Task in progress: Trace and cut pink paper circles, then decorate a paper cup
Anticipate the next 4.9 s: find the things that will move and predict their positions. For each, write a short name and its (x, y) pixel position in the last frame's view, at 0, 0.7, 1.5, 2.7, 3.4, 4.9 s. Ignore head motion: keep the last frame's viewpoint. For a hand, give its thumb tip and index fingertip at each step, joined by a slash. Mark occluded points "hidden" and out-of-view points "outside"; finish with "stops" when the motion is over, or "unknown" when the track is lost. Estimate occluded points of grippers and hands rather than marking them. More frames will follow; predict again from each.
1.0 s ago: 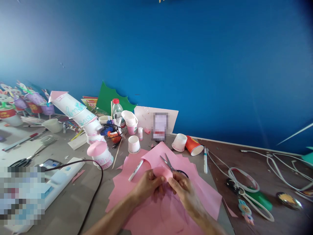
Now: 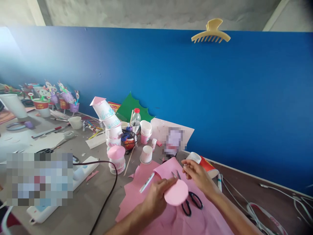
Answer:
pink paper circle: (176, 193) (176, 197) (174, 200) (176, 222) (177, 226) (177, 226)
pink and white glue stick: (154, 144) (155, 141) (236, 214) (195, 231) outside outside
left hand: (173, 189)/(179, 181) (172, 203)/(179, 193) (168, 193)/(177, 201) outside/(181, 216) outside/(181, 221) outside/(182, 213)
right hand: (183, 165)/(181, 164) (152, 140)/(153, 138) (241, 210)/(222, 197) (191, 234)/(186, 225) outside/(187, 232) outside/(185, 231)

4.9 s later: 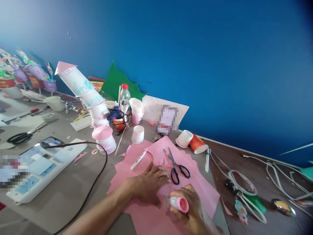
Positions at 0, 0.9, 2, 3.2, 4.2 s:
pink paper circle: (165, 193) (166, 192) (167, 169) (166, 174) (167, 176)
pink and white glue stick: (177, 203) (189, 175) (213, 174) stops
left hand: (161, 205)/(170, 183) (162, 203)/(167, 187) (165, 167)/(164, 161) (162, 164)/(165, 161) (162, 168)/(164, 173)
right hand: (172, 206)/(171, 198) (180, 185)/(183, 170) (174, 166)/(179, 179) (171, 170)/(165, 170) (174, 170)/(172, 176)

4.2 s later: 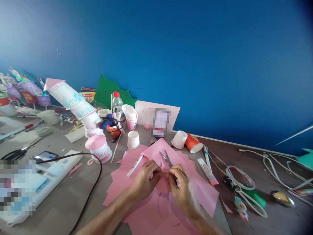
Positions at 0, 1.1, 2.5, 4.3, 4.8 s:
pink paper circle: (163, 180) (162, 175) (171, 170) (160, 193) (160, 193)
pink and white glue stick: (208, 172) (208, 172) (208, 172) (172, 147) (138, 138)
left hand: (158, 172)/(160, 177) (156, 165)/(159, 170) (135, 148)/(125, 137) unknown
right hand: (169, 173)/(168, 180) (176, 166)/(166, 164) (177, 165)/(166, 167) (174, 144)/(169, 144) (140, 136)/(138, 140)

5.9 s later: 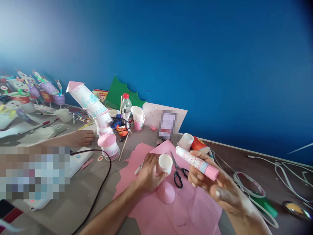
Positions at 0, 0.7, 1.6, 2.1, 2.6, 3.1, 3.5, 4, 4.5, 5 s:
pink and white glue stick: (197, 163) (168, 154) (160, 149) (166, 145) (159, 146) (171, 163) (178, 158) (162, 155) (174, 161) (158, 152)
right hand: (210, 182)/(191, 156) (164, 153)/(166, 158) (156, 149)/(160, 151) (159, 145)/(165, 151) (155, 147)/(159, 147) (170, 160)/(175, 166) (174, 157)/(172, 157) (160, 156)/(163, 160) (169, 160)/(170, 159) (154, 155)/(160, 159)

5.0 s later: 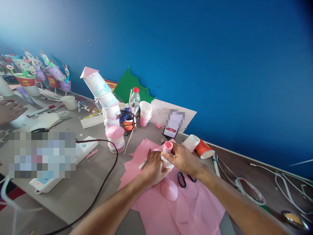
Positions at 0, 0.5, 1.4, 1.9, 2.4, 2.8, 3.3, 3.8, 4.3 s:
pink and white glue stick: (167, 149) (190, 156) (177, 146) (178, 140) (174, 148) (169, 147) (166, 150) (166, 149) (175, 151)
right hand: (163, 151)/(168, 156) (183, 155)/(189, 161) (173, 147)/(179, 152) (174, 138)/(179, 145) (170, 144)/(175, 151) (165, 147)/(171, 153) (163, 151)/(169, 155) (163, 150)/(167, 154) (170, 151)/(177, 157)

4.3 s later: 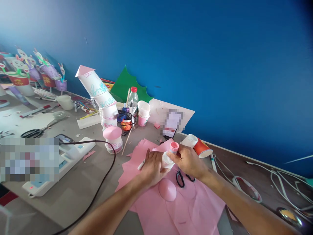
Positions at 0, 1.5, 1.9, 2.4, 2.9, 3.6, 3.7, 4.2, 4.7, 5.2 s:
pink paper circle: (167, 190) (167, 190) (167, 190) (167, 190) (167, 190) (167, 190) (167, 190) (167, 190) (167, 188) (183, 156)
pink and white glue stick: (173, 151) (182, 153) (174, 135) (169, 133) (168, 132) (153, 131) (152, 132) (158, 134) stops
right hand: (168, 151)/(175, 157) (176, 151)/(180, 157) (173, 136)/(171, 133) (171, 132)/(170, 132) (170, 138)/(166, 130) (151, 134)/(152, 133) (151, 135)/(152, 135) (179, 149)/(177, 147) (170, 194)/(159, 190) (185, 158)/(180, 151)

